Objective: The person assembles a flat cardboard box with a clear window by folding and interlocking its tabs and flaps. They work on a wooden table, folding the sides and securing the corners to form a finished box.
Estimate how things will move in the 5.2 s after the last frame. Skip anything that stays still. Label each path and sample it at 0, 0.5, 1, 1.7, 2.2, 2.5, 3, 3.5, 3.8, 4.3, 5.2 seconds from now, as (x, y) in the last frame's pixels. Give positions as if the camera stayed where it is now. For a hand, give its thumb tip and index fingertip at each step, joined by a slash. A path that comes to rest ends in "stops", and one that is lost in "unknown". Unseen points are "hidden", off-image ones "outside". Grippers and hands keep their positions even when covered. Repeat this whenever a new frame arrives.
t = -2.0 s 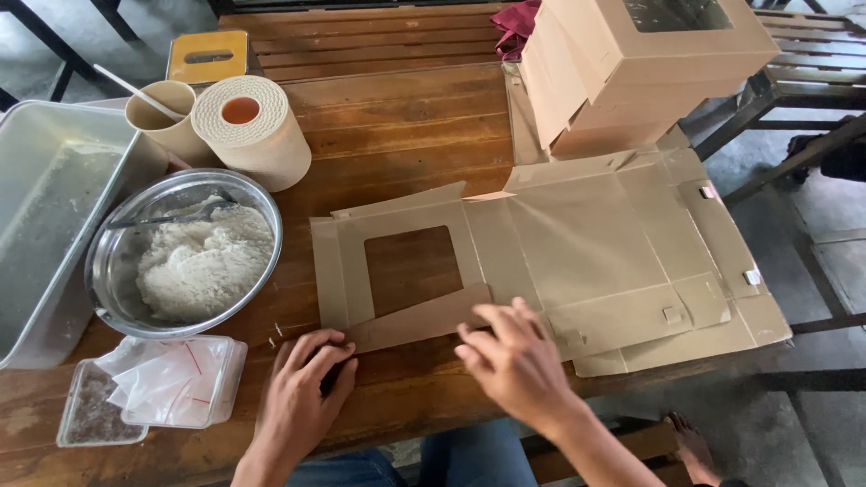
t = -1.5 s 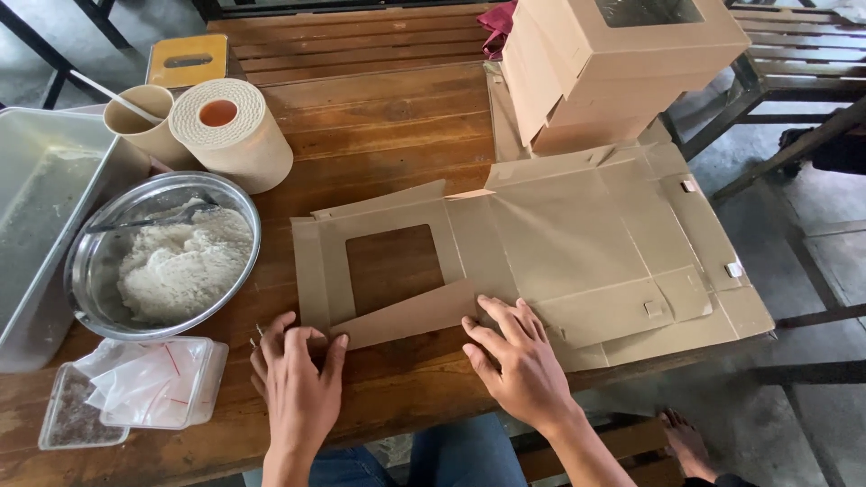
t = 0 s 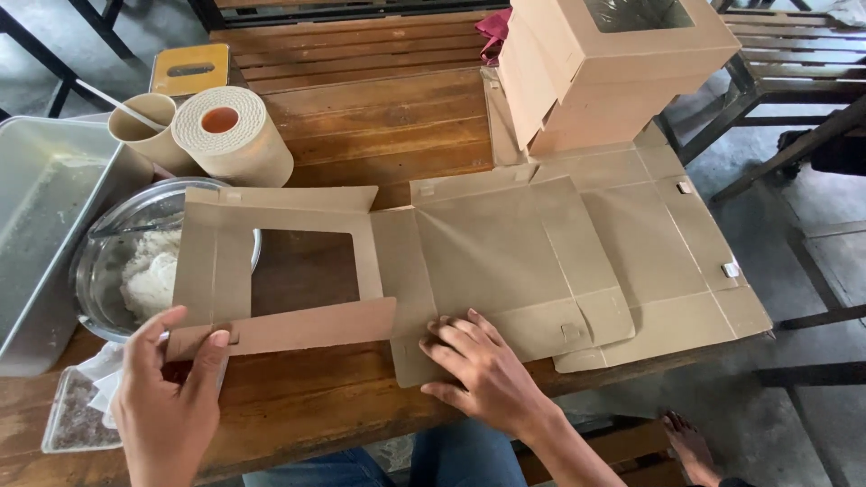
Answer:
flat cardboard box blank with clear window: (417, 264) (414, 258) (423, 242) stops
left hand: (222, 337)/(184, 317) (397, 360)/(398, 338) (399, 301)/(401, 298) (399, 287)/(403, 294) (395, 286)/(402, 291) (404, 294)/(403, 292) (406, 297)/(402, 290) (434, 297)/(405, 283) (449, 292)/(405, 288) (438, 295)/(403, 288) (410, 298)/(401, 288)
right hand: (425, 386)/(424, 341) (431, 321)/(421, 300) (435, 291)/(426, 250) (430, 322)/(424, 324) (429, 325)/(419, 323) (434, 321)/(437, 323) (447, 318)/(447, 314) (459, 322)/(450, 291) (459, 319)/(447, 287) (460, 322)/(452, 298) (499, 343)/(498, 315)

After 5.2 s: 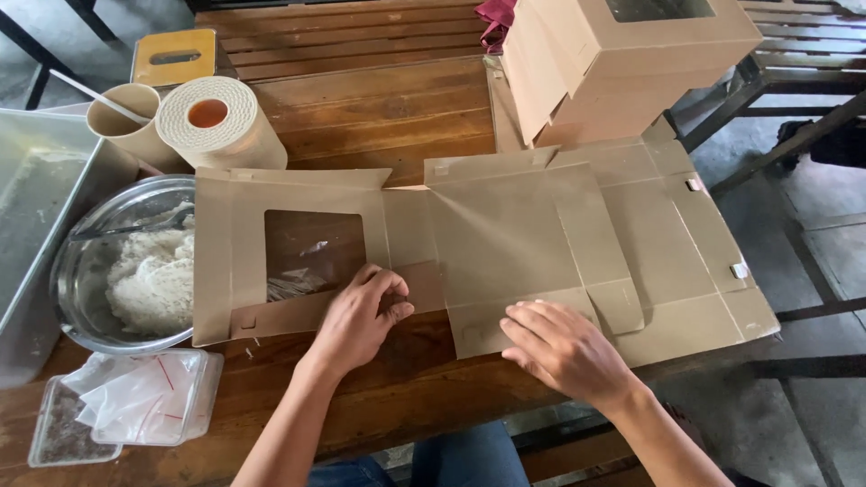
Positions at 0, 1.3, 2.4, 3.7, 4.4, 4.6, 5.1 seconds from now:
left hand: (412, 308)/(401, 296) (428, 295)/(457, 279) (426, 292)/(454, 279) (426, 293)/(447, 287) (423, 296)/(450, 277) (410, 292)/(449, 277) (411, 289)/(449, 277)
right hand: (504, 353)/(503, 324) (496, 302)/(492, 298) (525, 323)/(515, 301) (545, 314)/(553, 303) (437, 328)/(433, 338) (454, 338)/(450, 329) (546, 324)/(532, 298)

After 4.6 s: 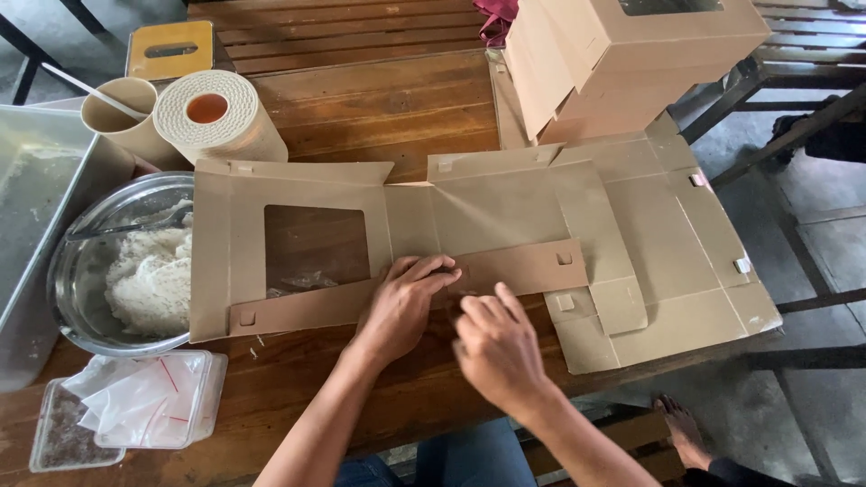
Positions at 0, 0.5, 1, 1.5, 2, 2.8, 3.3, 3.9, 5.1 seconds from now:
flat cardboard box blank with clear window: (425, 239) (422, 240) (422, 239) (424, 239) (426, 239) (426, 240) (425, 236) (426, 237) (395, 246)
left hand: (416, 289)/(455, 274) (418, 287)/(455, 274) (424, 288)/(452, 283) (425, 286)/(458, 278) (429, 288)/(459, 278) (424, 288)/(455, 281) (422, 287)/(456, 279) (417, 289)/(449, 268) (175, 291)/(135, 286)
right hand: (461, 336)/(457, 326) (553, 320)/(539, 294) (574, 304)/(572, 283) (570, 308)/(568, 284) (454, 341)/(456, 331) (581, 297)/(584, 285) (507, 307)/(520, 296) (452, 336)/(462, 322) (469, 341)/(478, 294)

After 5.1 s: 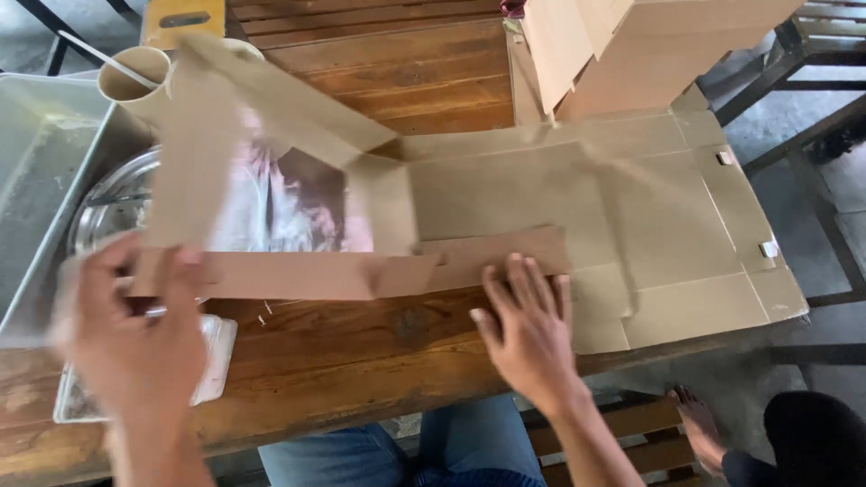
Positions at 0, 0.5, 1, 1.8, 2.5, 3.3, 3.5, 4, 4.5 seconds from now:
flat cardboard box blank with clear window: (399, 214) (318, 231) (333, 215) (330, 212) stops
left hand: (183, 247)/(144, 240) (198, 336)/(145, 337) (509, 312)/(489, 261) (498, 280)/(482, 264) (494, 265)/(490, 253) (491, 262)/(490, 233) (490, 263)/(489, 234) (491, 262)/(490, 235) (484, 255)/(490, 232)
right hand: (473, 313)/(484, 268) (413, 329)/(420, 282) (555, 309)/(541, 275) (543, 290)/(537, 273) (524, 253)/(515, 240) (503, 248)/(504, 222) (503, 246)/(506, 222) (503, 284)/(500, 269) (488, 306)/(486, 277)

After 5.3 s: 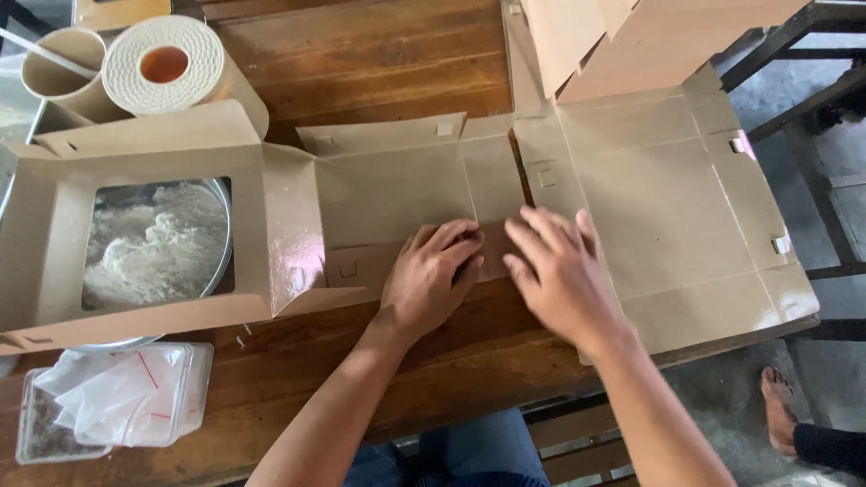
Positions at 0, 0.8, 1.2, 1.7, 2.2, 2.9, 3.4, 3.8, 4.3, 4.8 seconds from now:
flat cardboard box blank with clear window: (304, 225) (307, 229) (303, 229) (303, 231) stops
right hand: (506, 265)/(501, 231) (506, 239)/(512, 222) (498, 300)/(497, 291) (499, 302)/(491, 279) (533, 297)/(523, 274) (540, 294)/(535, 270) (517, 302)/(515, 278) (510, 309)/(502, 281) (516, 303)/(515, 288) (534, 298)/(524, 276)

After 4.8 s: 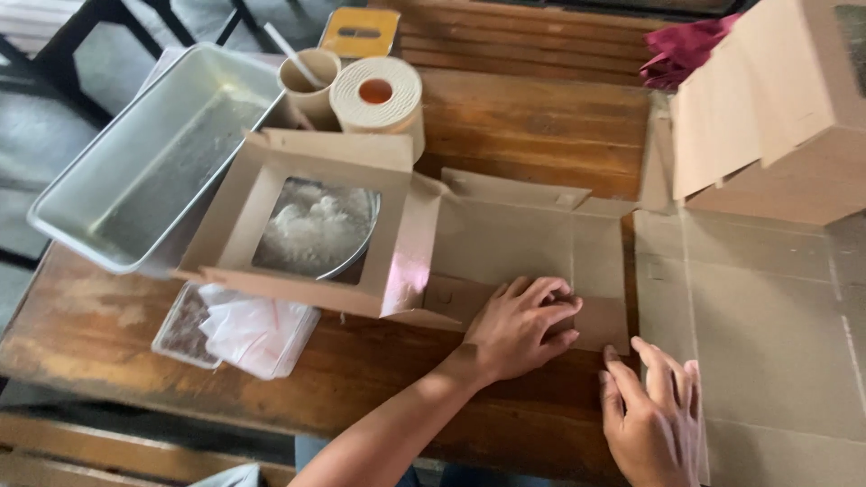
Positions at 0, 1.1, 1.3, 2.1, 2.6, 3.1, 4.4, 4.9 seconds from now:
flat cardboard box blank with clear window: (421, 248) (418, 249) (418, 248) (417, 249) (412, 264) (408, 290) (529, 242) (525, 248)
left hand: (573, 330)/(575, 307) (566, 324)/(572, 307) (566, 323)/(572, 307) (561, 322)/(570, 308) (564, 341)/(568, 324) (565, 374)/(567, 344) (480, 375)/(471, 356) (456, 451)/(440, 320)
right hand: (611, 377)/(608, 351) (627, 376)/(623, 354) (617, 371)/(620, 349) (610, 377)/(610, 353) (569, 298)/(585, 261) (401, 220)/(400, 159) (627, 208)/(631, 210) (630, 320)/(642, 276)

